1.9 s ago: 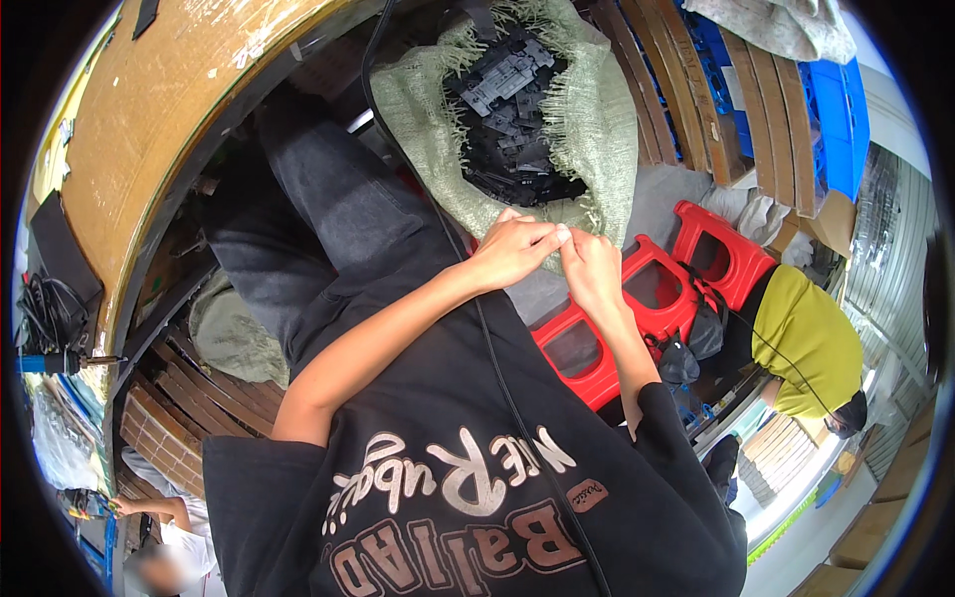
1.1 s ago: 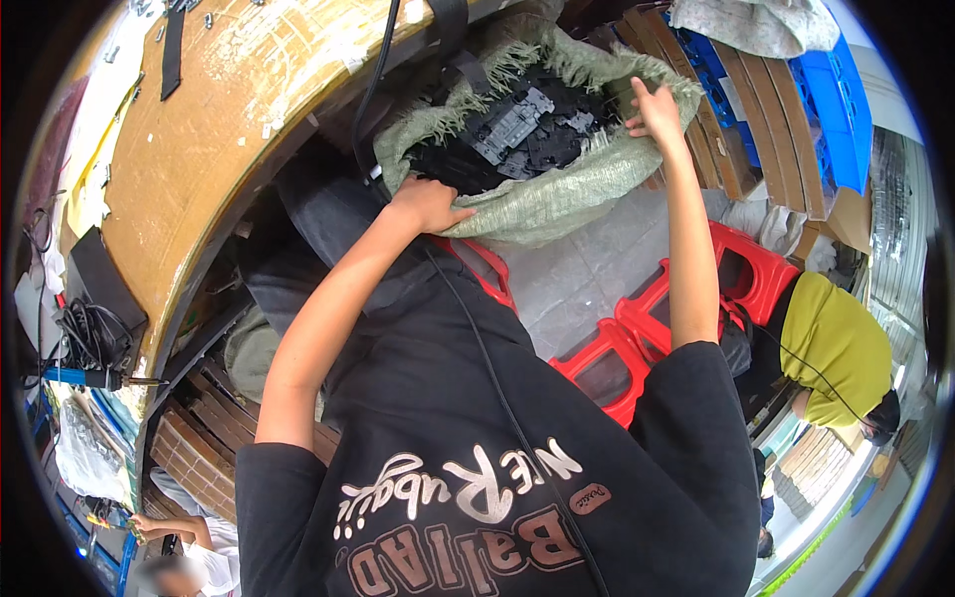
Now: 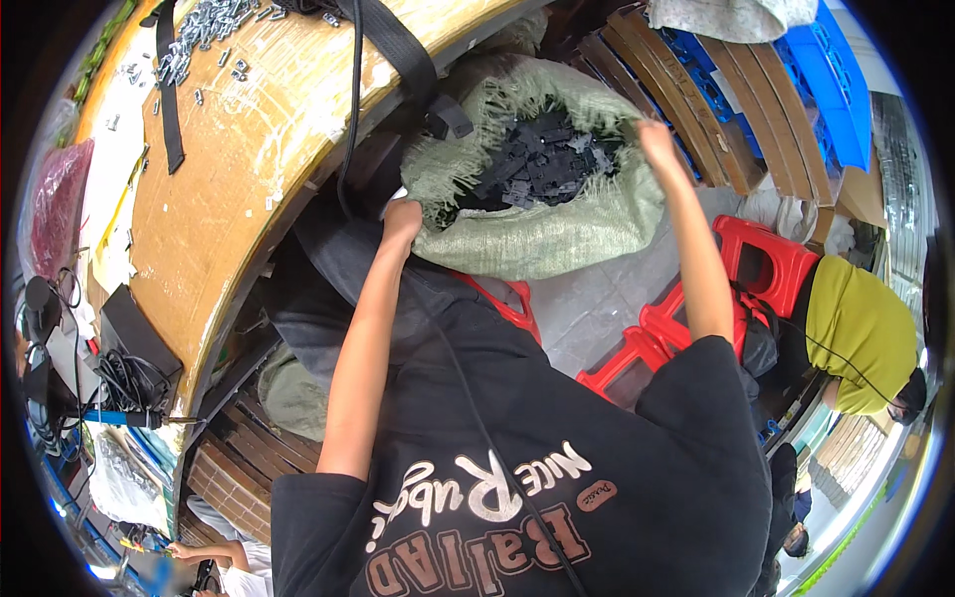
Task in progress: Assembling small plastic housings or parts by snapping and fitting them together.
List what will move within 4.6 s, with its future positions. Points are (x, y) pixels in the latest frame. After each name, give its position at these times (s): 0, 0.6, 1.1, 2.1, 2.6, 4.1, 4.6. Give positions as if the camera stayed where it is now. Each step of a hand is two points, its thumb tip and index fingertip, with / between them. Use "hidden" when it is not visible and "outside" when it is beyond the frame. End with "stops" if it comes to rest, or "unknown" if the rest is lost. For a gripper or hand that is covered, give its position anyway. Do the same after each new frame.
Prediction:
green woven sack of black plastic parts: (534, 167) (562, 191) (549, 179) (550, 193) stops
red plastic stool: (504, 304) (504, 304) (504, 304) (504, 304) (504, 304) (504, 304) (520, 382)
left hand: (412, 207)/(421, 201) (475, 243)/(485, 234) (504, 225)/(519, 222) outside outside (392, 113)/(380, 60) (414, 84)/(388, 37)
right hand: (635, 122)/(633, 128) (667, 213)/(679, 216) (586, 203)/(603, 189) (526, 299)/(517, 286) (532, 212)/(536, 189) (504, 339)/(515, 333) (493, 401)/(497, 394)

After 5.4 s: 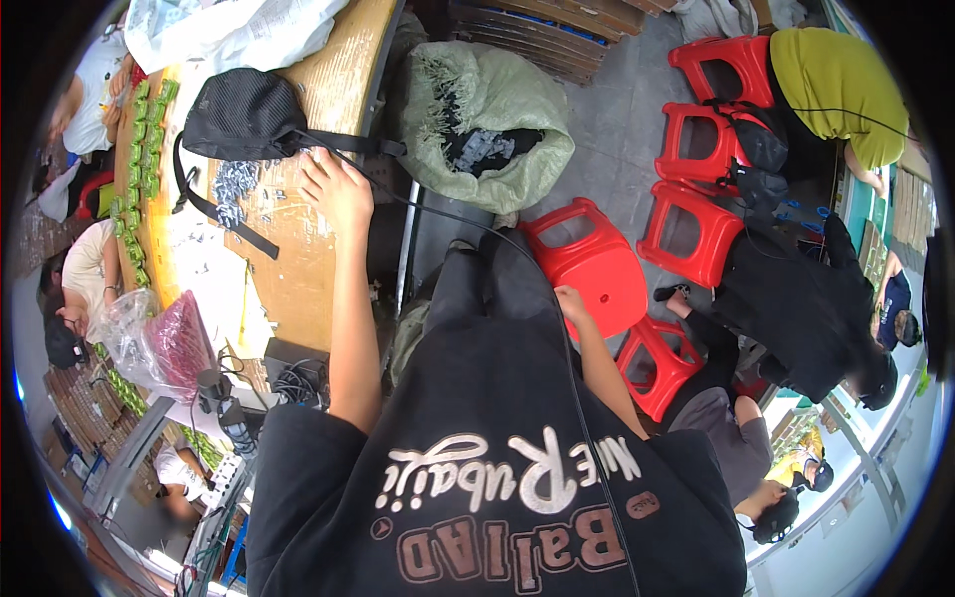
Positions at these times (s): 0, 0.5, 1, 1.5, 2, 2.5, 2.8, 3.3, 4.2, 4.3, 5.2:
green woven sack of black plastic parts: (485, 127) (477, 119) (480, 128) (476, 140) (527, 155) (612, 159) (644, 156) (637, 167) (656, 151) stops
red plastic stool: (591, 269) (633, 276) stops
left hand: (342, 163)/(318, 148) (463, 145)/(435, 147) (446, 178)/(400, 192) (397, 201)/(394, 210) (433, 180)/(431, 186) (583, 110)/(574, 116) (661, 111)/(653, 116) (666, 153)/(657, 156) (687, 106)/(681, 107) (686, 90)/(682, 91) (581, 100)/(581, 105)
right hand: (552, 292)/(550, 290) (543, 183)/(561, 167) (520, 121)/(520, 107) (570, 113)/(564, 117) (630, 194)/(618, 188) (653, 259)/(639, 247) (640, 265)/(626, 252) (610, 266)/(602, 253) (631, 209)/(623, 198) (638, 204)/(630, 196) (655, 207)/(651, 203)

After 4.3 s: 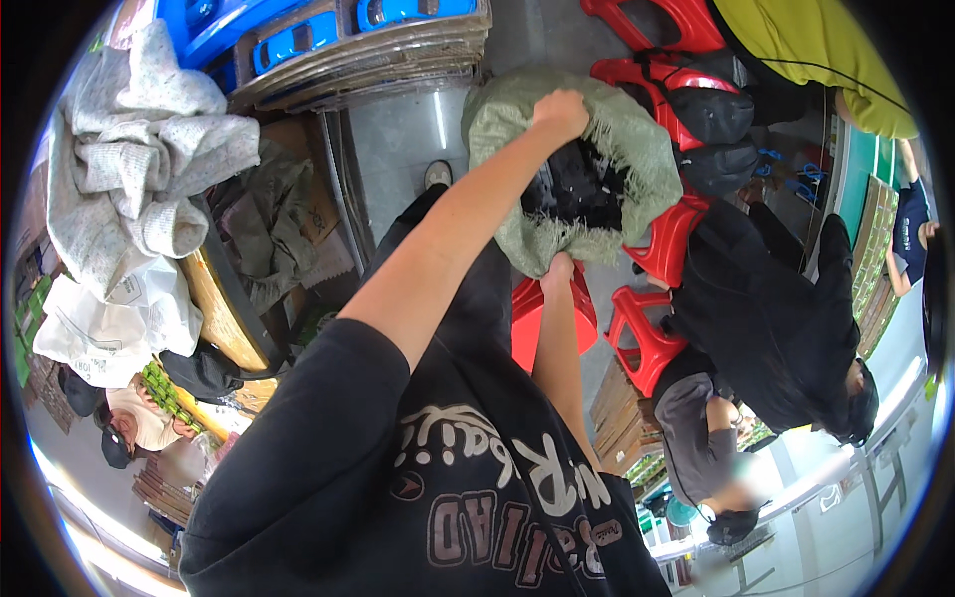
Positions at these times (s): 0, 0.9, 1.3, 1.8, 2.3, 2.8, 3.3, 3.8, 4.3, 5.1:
green woven sack of black plastic parts: (571, 167) (573, 155) (530, 163) stops
red plastic stool: (555, 316) (555, 316) (555, 316) (555, 316) (555, 316) (555, 316) (555, 316) (555, 316) (543, 301) (445, 354)
left hand: (575, 110)/(575, 104) (435, 198)/(441, 198) (415, 197)/(424, 194) (354, 321)/(354, 311) (461, 388)/(463, 380) (446, 407)/(448, 402) (466, 406)/(471, 401) (478, 409)/(481, 410) (485, 394)/(489, 392) (483, 371)/(469, 372)
right hand: (560, 243)/(553, 229) (576, 248)/(575, 238) (548, 226)/(548, 220) (458, 173)/(459, 176) (518, 179)/(519, 179) (524, 291)/(525, 292) (539, 295)/(540, 298) (601, 288)/(606, 287) (597, 317)/(606, 309) (590, 314)/(596, 311)

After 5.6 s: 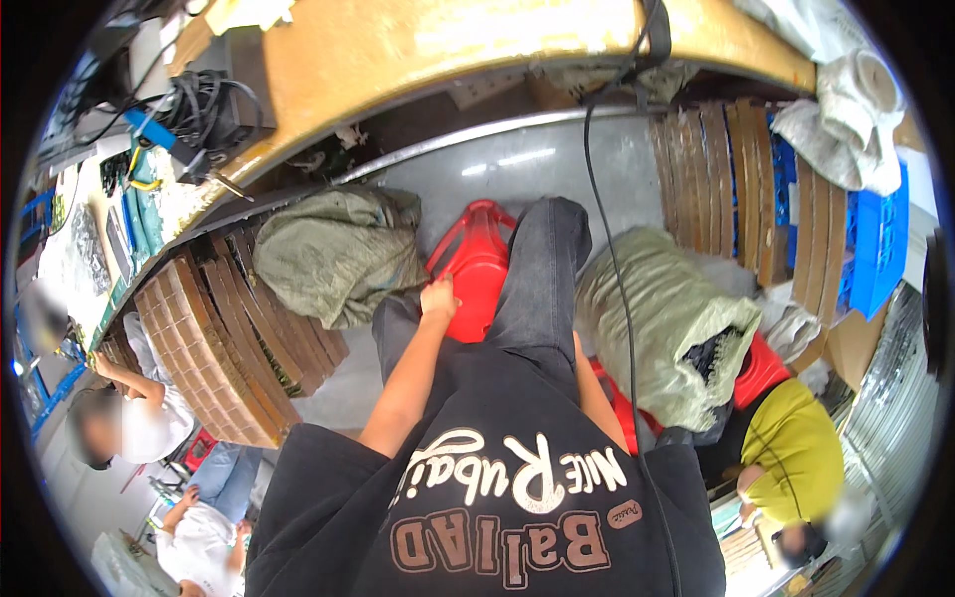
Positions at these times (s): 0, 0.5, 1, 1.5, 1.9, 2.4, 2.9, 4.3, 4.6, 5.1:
red plastic stool: (475, 272) (453, 240) (452, 262) (584, 290) stops
empty green woven sack: hidden hidden (648, 73) (648, 73) (648, 73) (649, 68) (583, 127) (611, 247) (569, 251) (665, 246)
left hand: (458, 304)/(446, 281) (461, 261)/(463, 261) (441, 251)/(435, 241) (462, 190)/(468, 183) (473, 184)/(481, 175) (504, 215)/(511, 212) (527, 171)/(528, 162) (575, 230)/(586, 223) (566, 219)/(578, 215) (550, 184)/(556, 181)
right hand: (548, 401)/(547, 400) (561, 266)/(559, 265) (565, 195)/(564, 201) (604, 128)/(599, 121) (631, 123)/(627, 118) (605, 36)/(615, 43) (582, 199)/(589, 207) (692, 246)/(710, 249) (624, 147)/(634, 159) (754, 327)/(761, 332)

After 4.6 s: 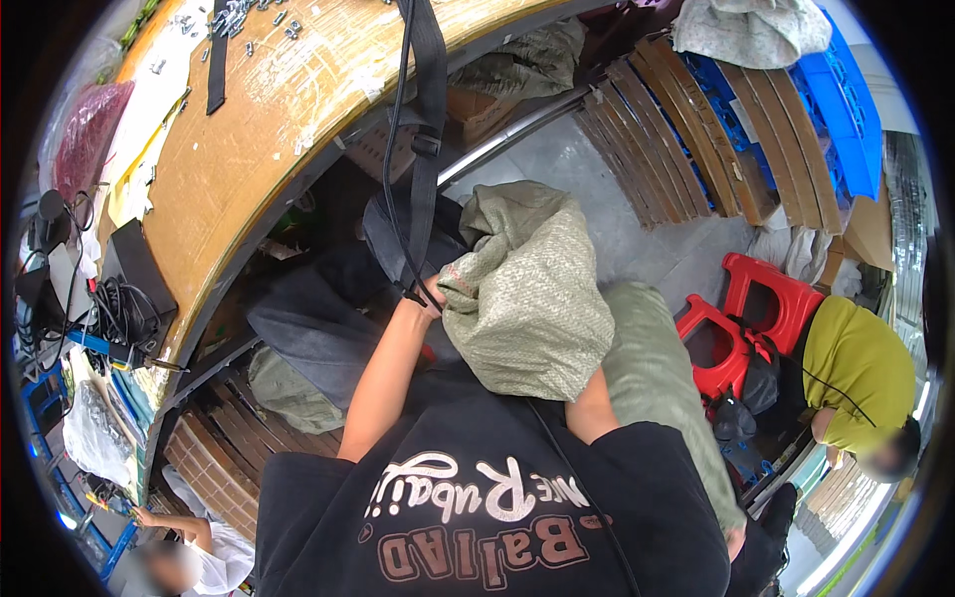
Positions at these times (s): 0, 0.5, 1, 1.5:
empty green woven sack: (525, 291) (612, 241) (682, 267) (659, 265)
left hand: (486, 272)/(501, 258) (462, 240)/(470, 231) (542, 314)/(546, 295) (559, 267)/(548, 242)
right hand: (541, 152)/(559, 158) (756, 269)/(766, 270) (743, 279)/(758, 269) (772, 267)/(788, 262)

